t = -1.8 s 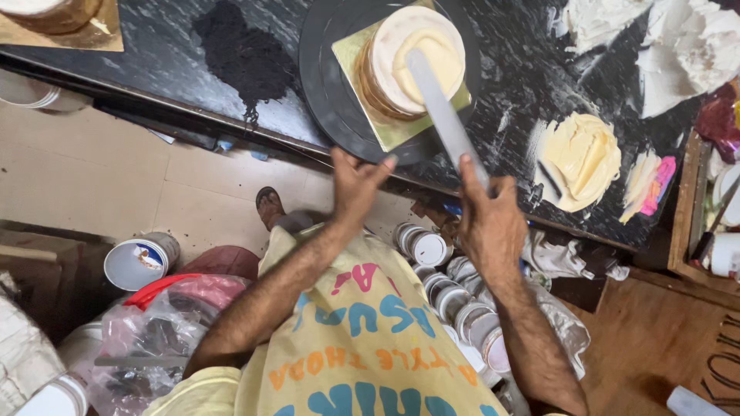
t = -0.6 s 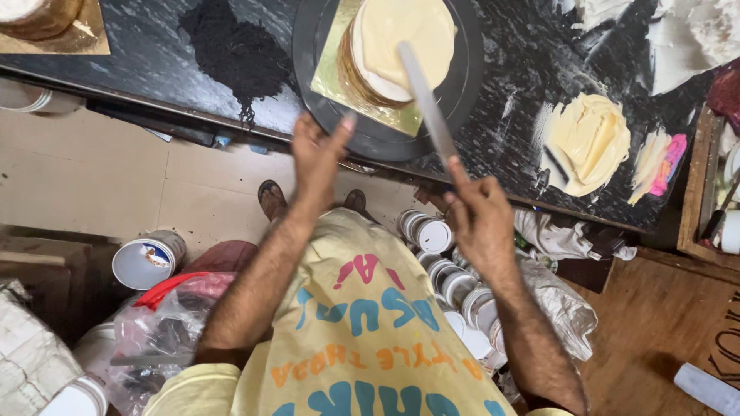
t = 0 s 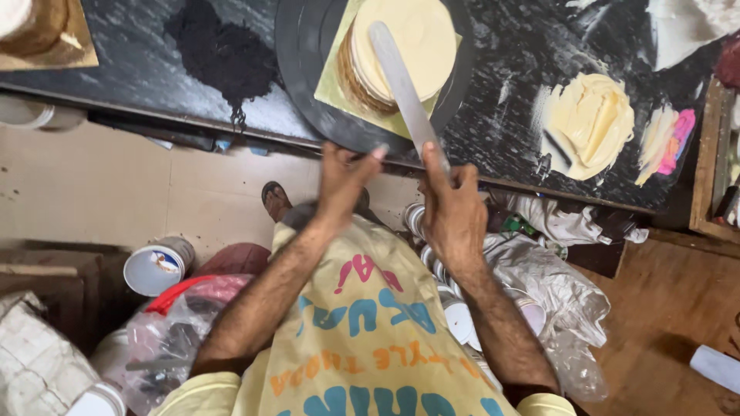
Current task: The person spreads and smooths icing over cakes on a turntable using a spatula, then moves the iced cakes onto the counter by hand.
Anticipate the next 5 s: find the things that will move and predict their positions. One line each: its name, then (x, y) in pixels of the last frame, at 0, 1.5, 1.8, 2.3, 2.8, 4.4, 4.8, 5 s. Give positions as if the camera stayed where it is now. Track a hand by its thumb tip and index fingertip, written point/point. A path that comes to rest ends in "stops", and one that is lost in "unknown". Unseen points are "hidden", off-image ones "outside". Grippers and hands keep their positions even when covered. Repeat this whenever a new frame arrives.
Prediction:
icing spatula with blue handle: (414, 113) (394, 121) (453, 101) (417, 108) (324, 129) (473, 123) (475, 123) (469, 115)
black round turntable: (375, 60) (374, 61) (369, 66) (378, 67) (370, 60) (419, 109) stops
round layer cake on gold board: (397, 52) (397, 52) (397, 52) (397, 52) (397, 52) outside outside outside
left hand: (383, 153)/(362, 136) (267, 14)/(260, 14) (300, 31)/(274, 20) (350, 175)/(330, 145) (320, 135)/(291, 104) outside (233, 104)/(172, 48) (268, 94)/(231, 34)
right hand: (427, 185)/(429, 148) (412, 187)/(413, 153) (453, 167)/(460, 132) (421, 178)/(427, 140) (358, 202)/(357, 160) (431, 137)/(464, 129) (428, 143)/(461, 132) (413, 145)/(445, 134)

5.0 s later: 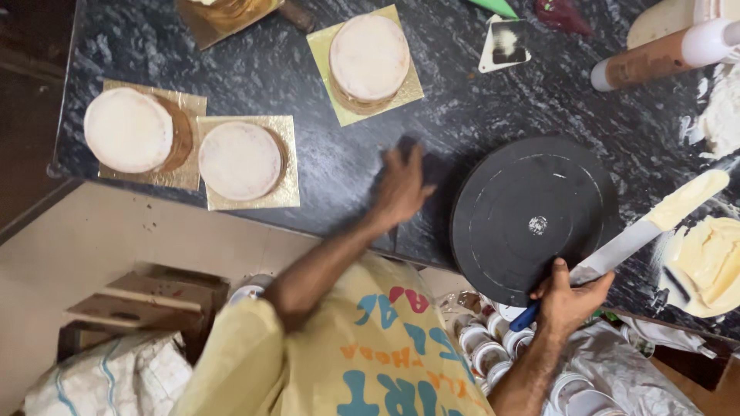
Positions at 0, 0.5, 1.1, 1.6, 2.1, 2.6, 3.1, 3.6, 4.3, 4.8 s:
icing spatula with blue handle: (621, 246) (625, 229) (523, 90) (556, 93) (664, 264) (645, 241) (639, 208) (598, 177) (625, 246) (654, 300)
round layer cake on gold board: (368, 62) (368, 62) (368, 62) (448, 36) (533, 159) (495, 154) (510, 153) (516, 152) (506, 147) (525, 150)
left hand: (434, 192)/(421, 147) (438, 152)/(406, 122) (414, 120)/(378, 91) (430, 99)/(405, 74) (458, 187)/(460, 152) (438, 210)/(432, 170) (478, 219)/(453, 171) (473, 201)/(457, 157) (452, 209)/(433, 155) (477, 205)/(444, 157)
right hand: (557, 259)/(591, 256) (562, 243)/(594, 241) (471, 133)/(482, 128) (517, 121)/(526, 107) (602, 271)/(613, 274) (583, 268)/(599, 267) (574, 234)/(589, 236) (549, 196)/(564, 191) (615, 260)/(614, 250) (639, 325)/(652, 311)

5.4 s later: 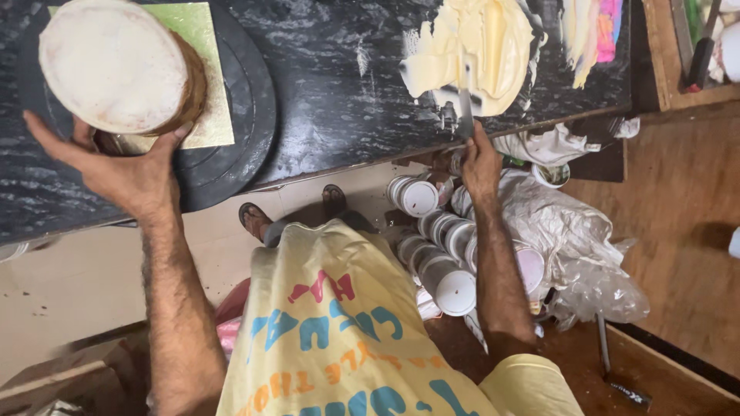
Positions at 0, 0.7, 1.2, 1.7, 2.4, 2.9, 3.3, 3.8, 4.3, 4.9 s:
icing spatula with blue handle: (467, 113) (337, 58) (225, 89) (282, 94) (279, 118) (291, 102) (303, 69) (270, 85) (234, 136) (247, 117)
black round turntable: (145, 98) (192, 90) (173, 93) (189, 88) (179, 78) (178, 84) (184, 82) (180, 85) (163, 95) (172, 87)
round layer cake on gold board: (125, 72) outside stops
left hand: (179, 142)/(38, 128) (153, 125)/(126, 123) (164, 130)/(147, 130) (115, 118)/(119, 115) (194, 149)/(193, 152) (205, 161)/(201, 155) (215, 169)/(203, 154) (150, 140)/(139, 139) (154, 143)/(141, 113) (205, 190)/(168, 168)
right hand: (471, 136)/(476, 116) (363, 161)/(363, 110) (285, 142)/(258, 107) (311, 143)/(287, 111) (323, 184)/(302, 149) (330, 174)/(313, 137) (337, 141)/(318, 103) (311, 150)/(285, 113) (292, 195)/(268, 160) (298, 185)/(276, 148)

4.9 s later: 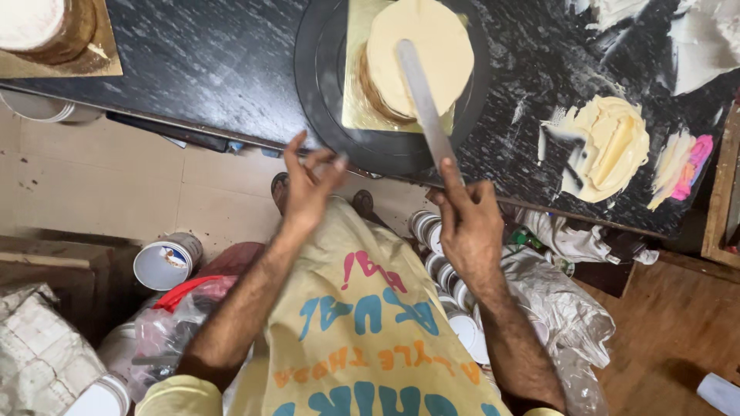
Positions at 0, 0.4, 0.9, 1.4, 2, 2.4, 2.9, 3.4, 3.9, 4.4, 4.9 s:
icing spatula with blue handle: (432, 127) (481, 105) (433, 132) (423, 126) (480, 88) (438, 48) (408, 63) (434, 91) (447, 116) (471, 151) (531, 223)
black round turntable: (392, 79) (381, 87) (389, 79) (381, 84) (373, 67) (354, 81) stops
round layer cake on gold board: (414, 62) (414, 62) (414, 62) (414, 62) (414, 62) (332, 52) outside outside stops
round layer cake on gold board: (40, 23) (40, 23) (40, 23) (40, 23) (40, 23) (40, 23) (40, 23) (40, 23) outside (136, 97) (341, 123)
left hand: (343, 167)/(306, 133) (292, 50)/(278, 38) (352, 142)/(335, 127) (355, 192)/(336, 162) (322, 123)/(293, 101) (302, 134)/(271, 112) outside (94, 89)/(81, 74) (32, 131)/(24, 123) (87, 128)/(87, 120) (191, 151)/(183, 128)
right hand: (441, 197)/(447, 161) (478, 176)/(487, 142) (445, 203)/(447, 167) (425, 198)/(432, 161) (461, 142)/(473, 111) (416, 76)/(447, 42) (374, 97)/(395, 85) (405, 106)/(429, 93) (426, 124)/(449, 114) (475, 188)/(477, 172) (516, 243)/(529, 227)

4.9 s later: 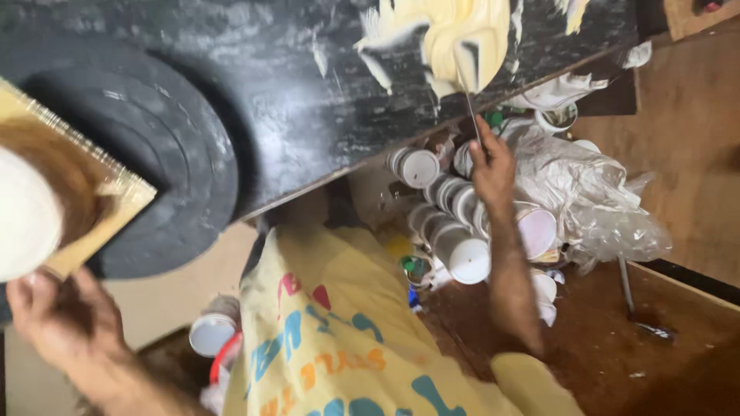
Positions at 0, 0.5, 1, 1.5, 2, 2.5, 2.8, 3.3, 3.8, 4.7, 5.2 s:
icing spatula with blue handle: (474, 121) (419, 182) (404, 140) (205, 118) (246, 120) (244, 127) (252, 140) (258, 131) (229, 147) (259, 102) (259, 108)
black round turntable: (104, 156) (104, 156) (104, 156) (85, 191) (82, 166) (61, 180) (142, 140) (63, 191) (92, 170) (57, 182) (78, 162)
round layer cake on gold board: (29, 206) (79, 150) (68, 140) outside stops
left hand: (41, 268)/(21, 251) (95, 227)/(78, 206) (118, 201)/(93, 192) (117, 168)/(118, 157) (190, 194)/(195, 192) (179, 192)/(170, 190) (271, 183)/(268, 165) (112, 174)/(113, 165) (106, 143)/(91, 133) (116, 181)/(116, 169) (115, 153)/(92, 148)
right hand: (468, 152)/(474, 126) (432, 182)/(424, 181) (416, 155)/(407, 137) (281, 176)/(257, 146) (285, 169)/(258, 138) (307, 175)/(264, 148) (302, 190)/(263, 160) (298, 175)/(259, 146) (291, 194)/(254, 165) (308, 166)/(270, 135) (310, 177)/(286, 144)

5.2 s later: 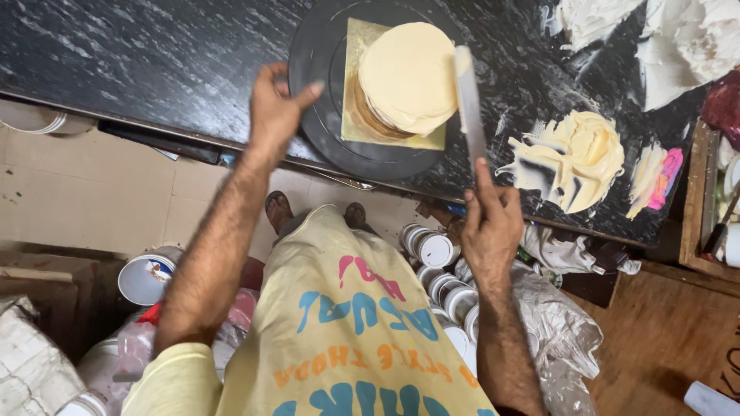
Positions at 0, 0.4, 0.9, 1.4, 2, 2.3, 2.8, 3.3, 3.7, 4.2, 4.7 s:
icing spatula with blue handle: (474, 129) (425, 135) (447, 121) (412, 139) (472, 133) (452, 117) (378, 93) (430, 127) (457, 154) (458, 147) (452, 144)
black round turntable: (379, 88) (386, 90) (385, 85) (369, 86) (389, 99) (362, 97) (329, 106) stops
round layer cake on gold board: (405, 81) (405, 81) (405, 81) (405, 81) (405, 81) (351, 91) (138, 86) outside stops
left hand: (319, 86)/(288, 69) (310, 79)/(294, 74) (322, 53)/(311, 52) (364, 206)/(347, 174) (312, 121)/(301, 106) (291, 109)/(275, 92) (142, 152)/(152, 139) (54, 96)/(47, 87) outside outside outside
right hand: (468, 194)/(477, 163) (441, 194)/(443, 159) (452, 184)/(456, 149) (417, 206)/(423, 167) (458, 178)/(463, 144) (429, 134)/(455, 110) (355, 116)/(377, 91) (404, 149)/(427, 135) (436, 173)/(447, 164) (433, 165)/(459, 152) (425, 162)/(450, 149)

